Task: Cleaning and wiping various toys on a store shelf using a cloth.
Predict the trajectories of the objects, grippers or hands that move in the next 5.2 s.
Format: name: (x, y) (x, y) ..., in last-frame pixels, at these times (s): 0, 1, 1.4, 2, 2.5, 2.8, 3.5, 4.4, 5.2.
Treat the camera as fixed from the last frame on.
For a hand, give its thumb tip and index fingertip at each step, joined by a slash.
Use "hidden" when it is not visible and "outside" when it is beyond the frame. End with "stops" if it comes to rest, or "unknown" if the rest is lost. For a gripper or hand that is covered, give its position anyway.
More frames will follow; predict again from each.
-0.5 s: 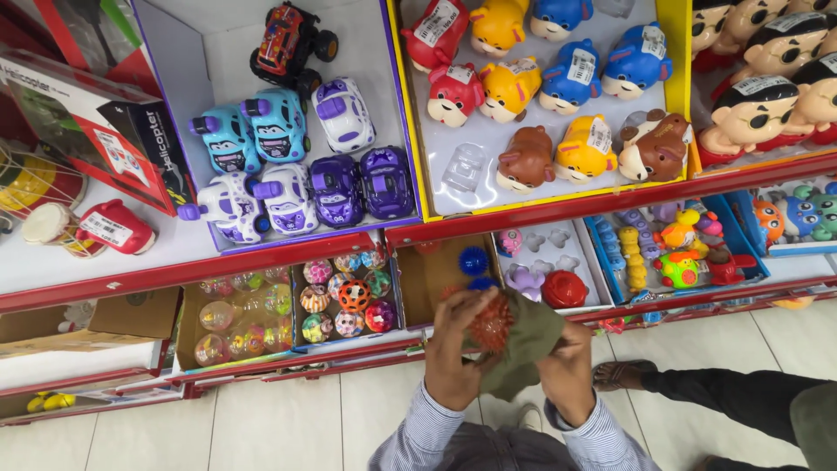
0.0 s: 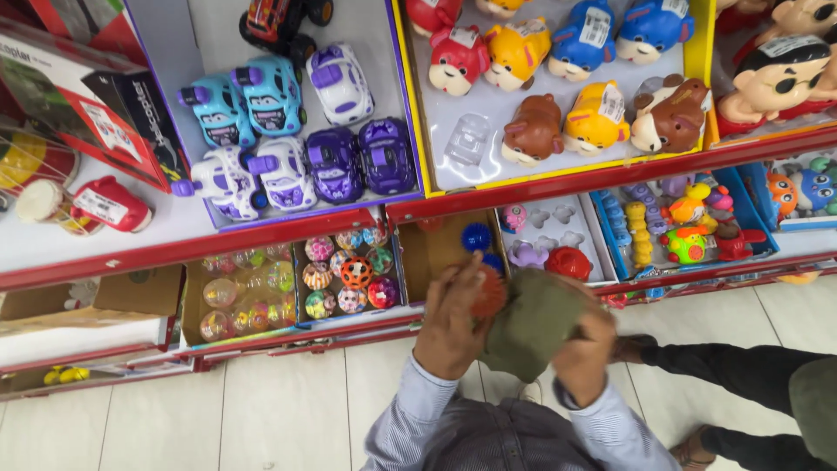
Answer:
olive green cloth: (534, 321) (546, 308) (522, 321) (523, 307) (502, 320) (493, 333) (495, 314) (512, 321) (521, 311)
orange spiky ball: (485, 293) (487, 290) (493, 296) (419, 267) hidden hidden hidden hidden (421, 293)
orange spiky ball: (429, 224) (429, 224) (429, 224) (429, 224) (438, 233) (444, 238) (454, 248) (477, 297) (475, 323)
left hand: (491, 312)/(479, 279) (494, 319)/(481, 270) (506, 331)/(502, 289) (437, 289)/(411, 250) (443, 292)/(436, 267) (444, 260)/(437, 252) (457, 264)/(450, 234) (490, 318)/(478, 276) (490, 345)/(470, 289)
right hand: (530, 316)/(536, 292) (569, 307)/(565, 286) (522, 320)/(515, 295) (546, 295)/(547, 275) (525, 313)/(505, 293) (498, 311)/(499, 290) (540, 305)/(540, 279) (518, 311)/(519, 293) (530, 298)/(532, 288)

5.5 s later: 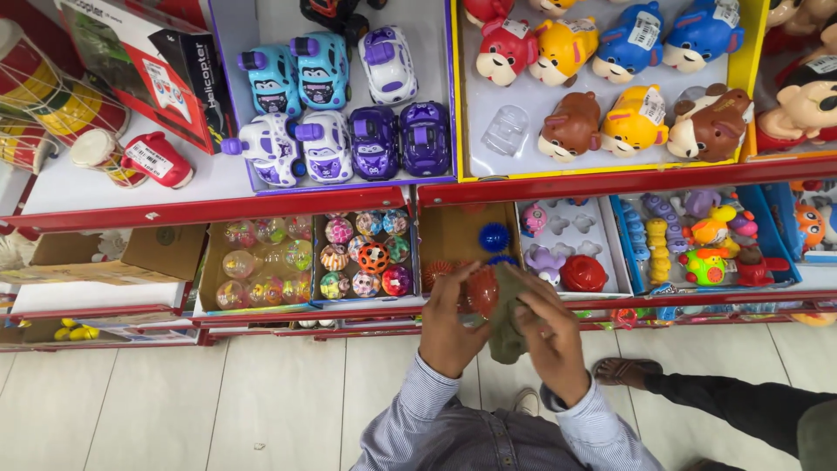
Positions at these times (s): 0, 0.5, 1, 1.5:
orange spiky ball: (483, 292) (481, 289) (442, 237) hidden
left hand: (495, 321)/(479, 263) (490, 319)/(481, 265) (452, 256)/(434, 215) (462, 259)/(450, 237)
right hand: (530, 313)/(521, 290) (527, 306)/(522, 296) (541, 295)/(542, 271) (516, 308)/(527, 273)

